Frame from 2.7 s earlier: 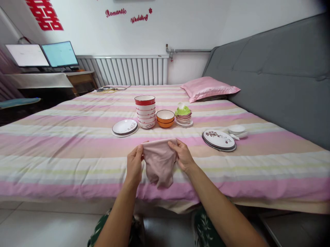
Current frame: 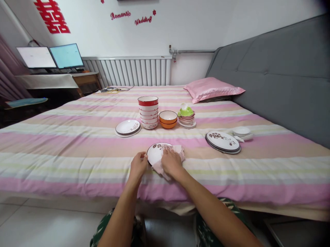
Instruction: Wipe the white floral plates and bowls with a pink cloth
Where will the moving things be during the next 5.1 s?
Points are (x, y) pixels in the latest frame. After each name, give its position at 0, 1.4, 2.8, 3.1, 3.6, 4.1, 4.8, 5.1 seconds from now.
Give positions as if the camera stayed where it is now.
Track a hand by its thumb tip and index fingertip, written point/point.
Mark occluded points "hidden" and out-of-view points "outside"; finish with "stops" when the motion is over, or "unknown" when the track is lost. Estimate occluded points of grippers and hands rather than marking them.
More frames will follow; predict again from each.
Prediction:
pink cloth: (169, 161) (163, 151) hidden (182, 129) stops
white floral plate with dark rim: (160, 155) (164, 155) (178, 129) (174, 126) (172, 124) (172, 124) stops
left hand: (147, 155)/(146, 153) (162, 152)/(159, 156) (170, 120)/(171, 121) (165, 121)/(165, 121) (162, 120)/(163, 122) (162, 120)/(163, 124) (165, 121)/(165, 122) (164, 122)/(165, 124)
right hand: (165, 159)/(164, 148) (161, 145)/(156, 138) unknown

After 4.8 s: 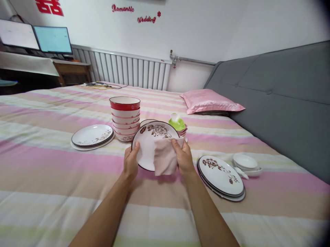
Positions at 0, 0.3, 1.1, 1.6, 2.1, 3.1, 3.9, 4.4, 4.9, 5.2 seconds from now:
pink cloth: (166, 156) (163, 155) (154, 155) (178, 150) (171, 154) (154, 153) (167, 144) (155, 147) (148, 155) (160, 146)
white floral plate with dark rim: (156, 145) (155, 147) (149, 140) (165, 148) (159, 160) (144, 143) (156, 152) (160, 153) (146, 144) (143, 144)
left hand: (139, 142)/(142, 141) (137, 143)/(141, 143) (132, 143)/(140, 142) (136, 137)/(154, 140) (148, 144)/(153, 144) (125, 139)/(134, 133) (145, 144)/(151, 141) (139, 143)/(149, 140) (122, 140)/(144, 139) (119, 140)/(135, 132)
right hand: (173, 139)/(172, 137) (172, 139)/(169, 140) (157, 148)/(160, 143) (179, 139)/(176, 137) (171, 144)/(169, 142) (158, 148)/(160, 142) (159, 150)/(166, 136) (149, 158)/(144, 142) (136, 172)/(133, 161) (149, 155)/(148, 143)

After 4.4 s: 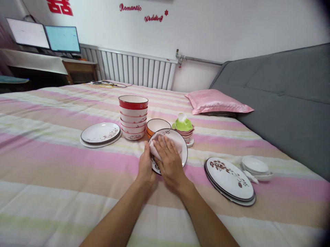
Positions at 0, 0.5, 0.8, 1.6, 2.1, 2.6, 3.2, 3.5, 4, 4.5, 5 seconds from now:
pink cloth: (164, 146) (157, 153) (168, 145) (173, 143) (157, 155) (163, 144) (184, 137) (185, 144) (173, 143) (174, 145) (159, 154)
white floral plate with dark rim: (168, 152) (154, 143) (152, 142) (174, 157) (161, 146) (150, 142) (166, 153) (174, 163) (167, 156) (162, 151) (153, 145)
left hand: (148, 141)/(158, 138) (131, 138)/(152, 137) (128, 138)/(143, 131) (154, 143)/(164, 139) (139, 140)/(156, 143) (127, 137)/(140, 130) (149, 139)/(159, 137) (159, 146)/(167, 143) unknown
right hand: (157, 156)/(153, 141) (145, 170)/(142, 159) (158, 154)/(156, 142) (162, 152)/(162, 137) (146, 171)/(141, 157) (160, 154)/(156, 143) (177, 143)/(176, 130) (168, 148)/(169, 132) (159, 153)/(157, 137) (159, 154)/(157, 139) (155, 170)/(143, 159)

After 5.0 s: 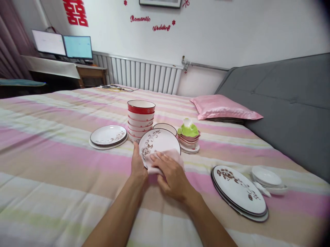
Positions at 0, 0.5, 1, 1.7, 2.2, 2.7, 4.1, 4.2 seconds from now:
pink cloth: (166, 158) (175, 157) (185, 149) (163, 161) (175, 157) (178, 148) (171, 160) (175, 157)
white floral plate with dark rim: (160, 150) (177, 161) (169, 159) (160, 152) (177, 162) (177, 165) (170, 157) (175, 161)
left hand: (138, 142)/(155, 140) (155, 147)/(167, 147) (150, 144)/(165, 141) (139, 143)/(153, 141) (157, 149)/(165, 147) (159, 148)/(171, 144) (150, 147)/(163, 148) (155, 148)/(167, 146)
right hand: (162, 175)/(151, 163) (167, 163)/(157, 158) (180, 155)/(172, 145) (161, 173)/(144, 165) (165, 164)/(154, 154) (175, 157)/(166, 145) (163, 168)/(150, 157) (166, 164)/(155, 152)

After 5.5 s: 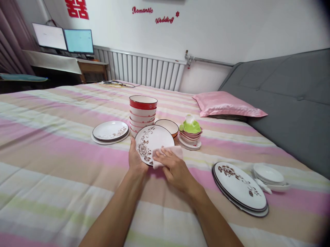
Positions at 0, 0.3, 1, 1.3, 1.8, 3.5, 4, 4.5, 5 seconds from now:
pink cloth: (168, 154) (165, 159) (178, 151) (189, 143) (192, 139) (193, 140) (189, 148) (184, 152) (189, 154)
white floral plate with dark rim: (155, 145) (161, 148) (178, 160) (180, 165) (183, 169) hidden (184, 170) stops
left hand: (134, 137)/(149, 132) (141, 139)/(155, 137) (160, 145)/(168, 141) (165, 145)/(177, 143) (174, 150)/(181, 157) unknown
right hand: (166, 167)/(152, 157) (162, 169)/(146, 159) (171, 158)/(159, 146) (181, 149)/(176, 136) (193, 140)/(190, 132) (194, 143)/(193, 129) (195, 158)/(185, 140) (181, 150)/(176, 142) (183, 151)/(184, 142)

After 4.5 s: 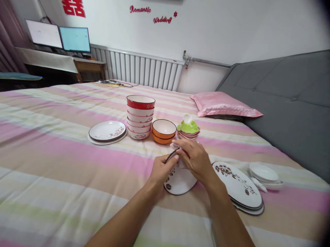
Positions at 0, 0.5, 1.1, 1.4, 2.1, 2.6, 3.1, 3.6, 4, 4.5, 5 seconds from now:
pink cloth: (181, 152) (186, 154) (191, 149) (189, 151) (187, 152) (180, 154) (167, 162) (200, 148) (198, 151) (192, 152) (182, 151)
white floral plate with dark rim: (181, 171) (183, 171) (178, 162) (177, 161) (172, 155) (165, 148) (158, 143) (182, 139) (180, 159) (177, 161) (162, 144)
left hand: (180, 156)/(180, 162) (179, 155)/(182, 160) (166, 146)/(171, 146) (165, 145)/(171, 145) (155, 141)/(164, 139) (146, 137)/(156, 134) (138, 136)/(149, 132) (162, 142)/(167, 143) (167, 147)/(171, 144) (167, 146)/(169, 150) (145, 136)/(150, 133)
right hand: (178, 150)/(173, 142) (181, 151)/(181, 142) (190, 141)/(191, 133) (190, 142)/(188, 135) (187, 140)/(188, 136) (182, 142)/(184, 140) (168, 151)/(170, 150) (196, 138)/(200, 137) (190, 147)/(192, 139) (186, 151)/(186, 141) (179, 143)/(183, 137)

